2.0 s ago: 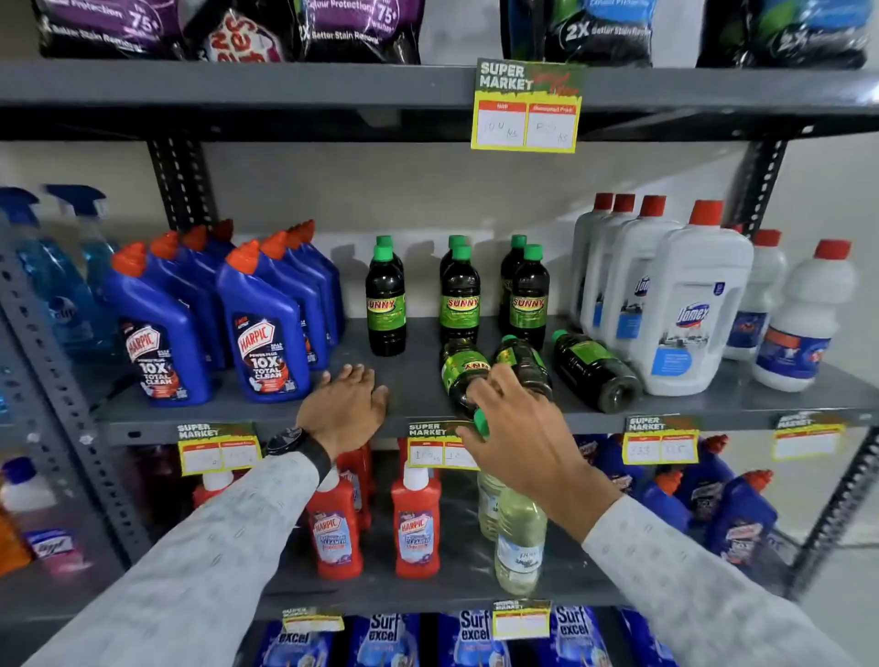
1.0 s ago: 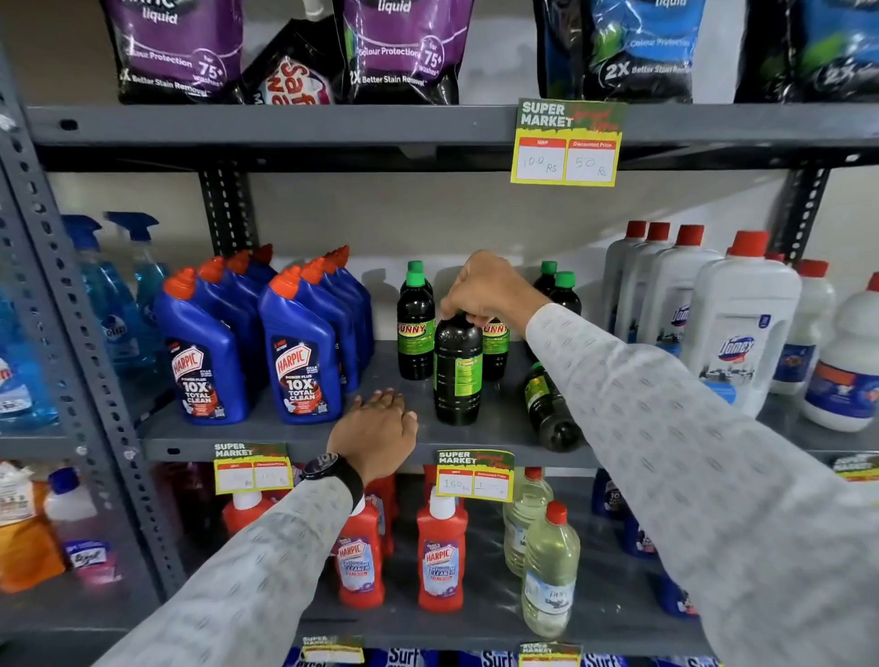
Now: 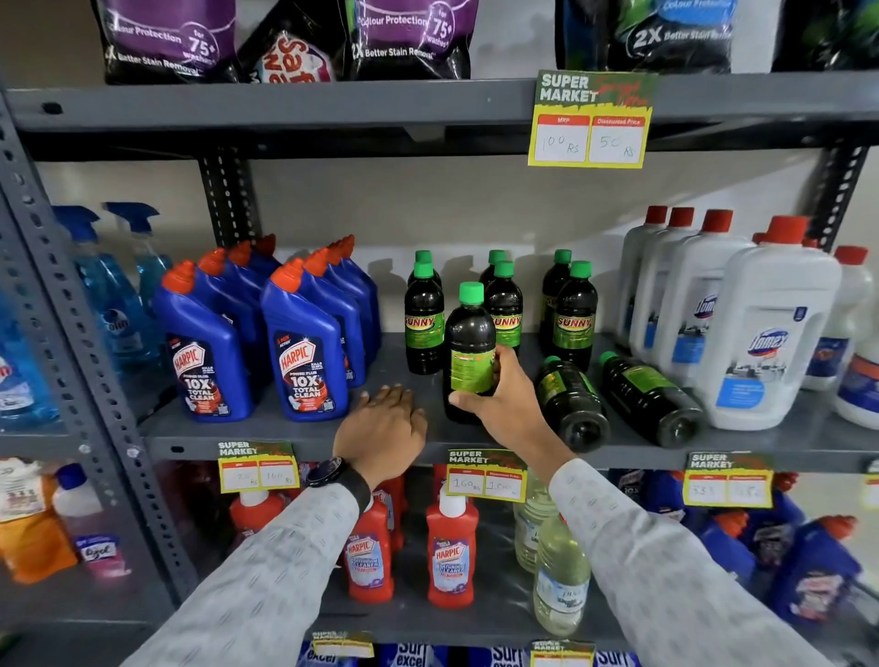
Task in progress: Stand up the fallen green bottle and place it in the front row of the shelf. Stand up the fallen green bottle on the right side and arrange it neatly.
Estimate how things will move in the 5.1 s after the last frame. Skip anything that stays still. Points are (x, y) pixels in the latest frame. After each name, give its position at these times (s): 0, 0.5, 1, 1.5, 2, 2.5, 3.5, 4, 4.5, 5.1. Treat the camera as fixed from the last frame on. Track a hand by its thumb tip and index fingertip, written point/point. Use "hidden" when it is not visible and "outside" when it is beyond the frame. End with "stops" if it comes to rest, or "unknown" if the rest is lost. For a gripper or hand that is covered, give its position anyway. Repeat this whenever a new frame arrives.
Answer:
dark Sunny bottle with green cap: (569, 402) (569, 402) (569, 402) (569, 402) (569, 402) (575, 410) (545, 359) stops
right hand: (451, 399)/(478, 353) (450, 399)/(469, 358) (441, 403)/(466, 356) (439, 404)/(474, 357) (498, 335)/(516, 310) (543, 389)/(568, 390) (519, 374)/(548, 345) (517, 390)/(547, 355) (519, 389)/(544, 355) (525, 394)/(550, 353)

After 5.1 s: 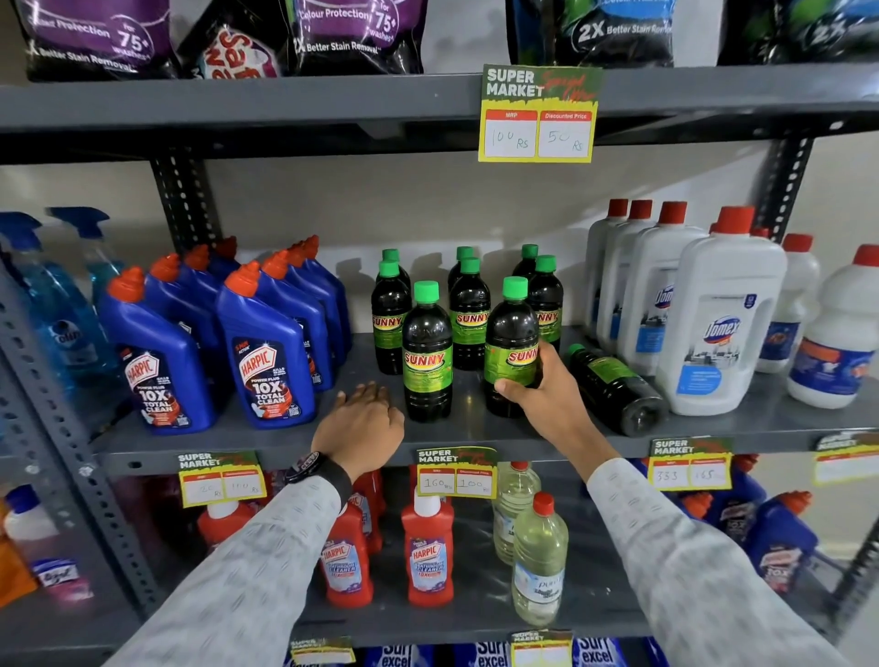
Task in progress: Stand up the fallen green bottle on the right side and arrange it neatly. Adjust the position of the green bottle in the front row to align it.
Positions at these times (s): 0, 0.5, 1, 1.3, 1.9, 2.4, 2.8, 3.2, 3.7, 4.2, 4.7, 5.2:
dark Sunny bottle with green cap: (427, 356) (427, 356) (427, 356) (427, 356) (427, 356) (427, 356) (427, 356) (427, 356) (427, 356) (427, 356) (427, 356) (406, 357)
dark Sunny bottle with green cap: (511, 351) (508, 351) (507, 352) (507, 352) (507, 352) (507, 352) (507, 352) (507, 352) (507, 352) (507, 352) (508, 353) (491, 355)
dark Sunny bottle with green cap: (613, 388) (613, 388) (610, 397) (604, 395) (591, 304) (574, 349) stops
left hand: (390, 408)/(381, 386) (391, 407)/(382, 386) (389, 410)/(379, 390) (395, 410)/(385, 391) (390, 408)/(380, 387) (391, 407)/(381, 386) (390, 407)/(381, 386) (391, 407)/(381, 386) (391, 407)/(381, 386) (391, 406)/(381, 385) (437, 401)/(401, 352) (421, 408)/(396, 356)
right hand: (494, 387)/(518, 345) (484, 378)/(522, 346) (586, 373)/(605, 350) (574, 410)/(605, 380) (553, 325)/(593, 294) (539, 373)/(586, 330) (550, 371)/(584, 334) (559, 375)/(582, 335) (551, 373)/(586, 333) (545, 374)/(594, 331) (499, 390)/(533, 355) (480, 397)/(514, 355)

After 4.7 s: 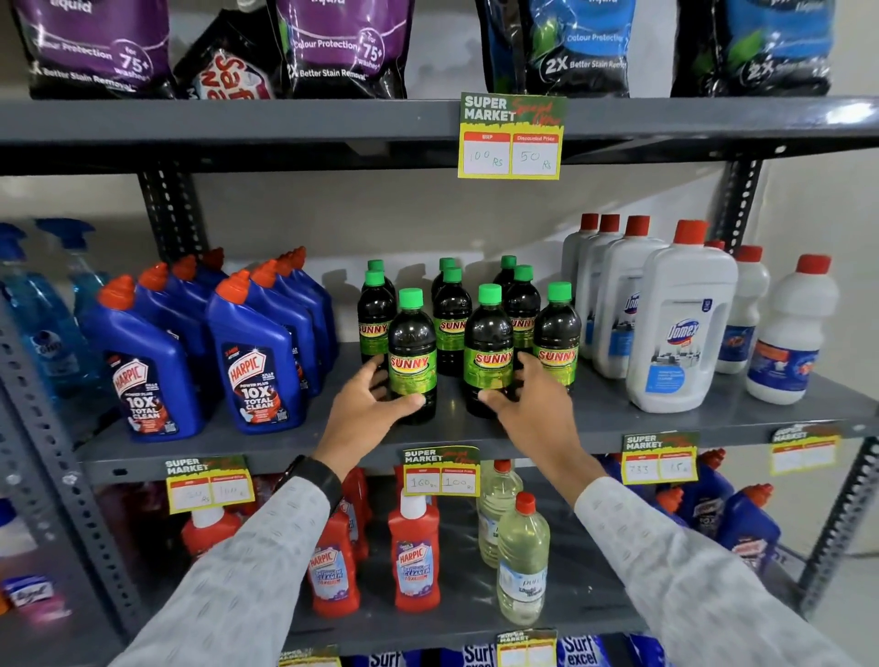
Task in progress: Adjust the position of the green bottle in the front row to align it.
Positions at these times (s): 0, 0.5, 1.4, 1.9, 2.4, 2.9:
dark Sunny bottle with green cap: (412, 360) (391, 362) (376, 363) stops
dark Sunny bottle with green cap: (489, 356) (473, 359) (463, 361) stops
left hand: (422, 402)/(387, 357) (407, 409)/(382, 361) (391, 409)/(367, 360) (377, 420)/(352, 397) (377, 424)/(356, 403) (374, 424)/(355, 404)
right hand: (481, 391)/(512, 358) (463, 399)/(494, 359) (453, 402)/(485, 357) (543, 374)/(589, 341) (532, 394)/(569, 361) (528, 394)/(565, 359)

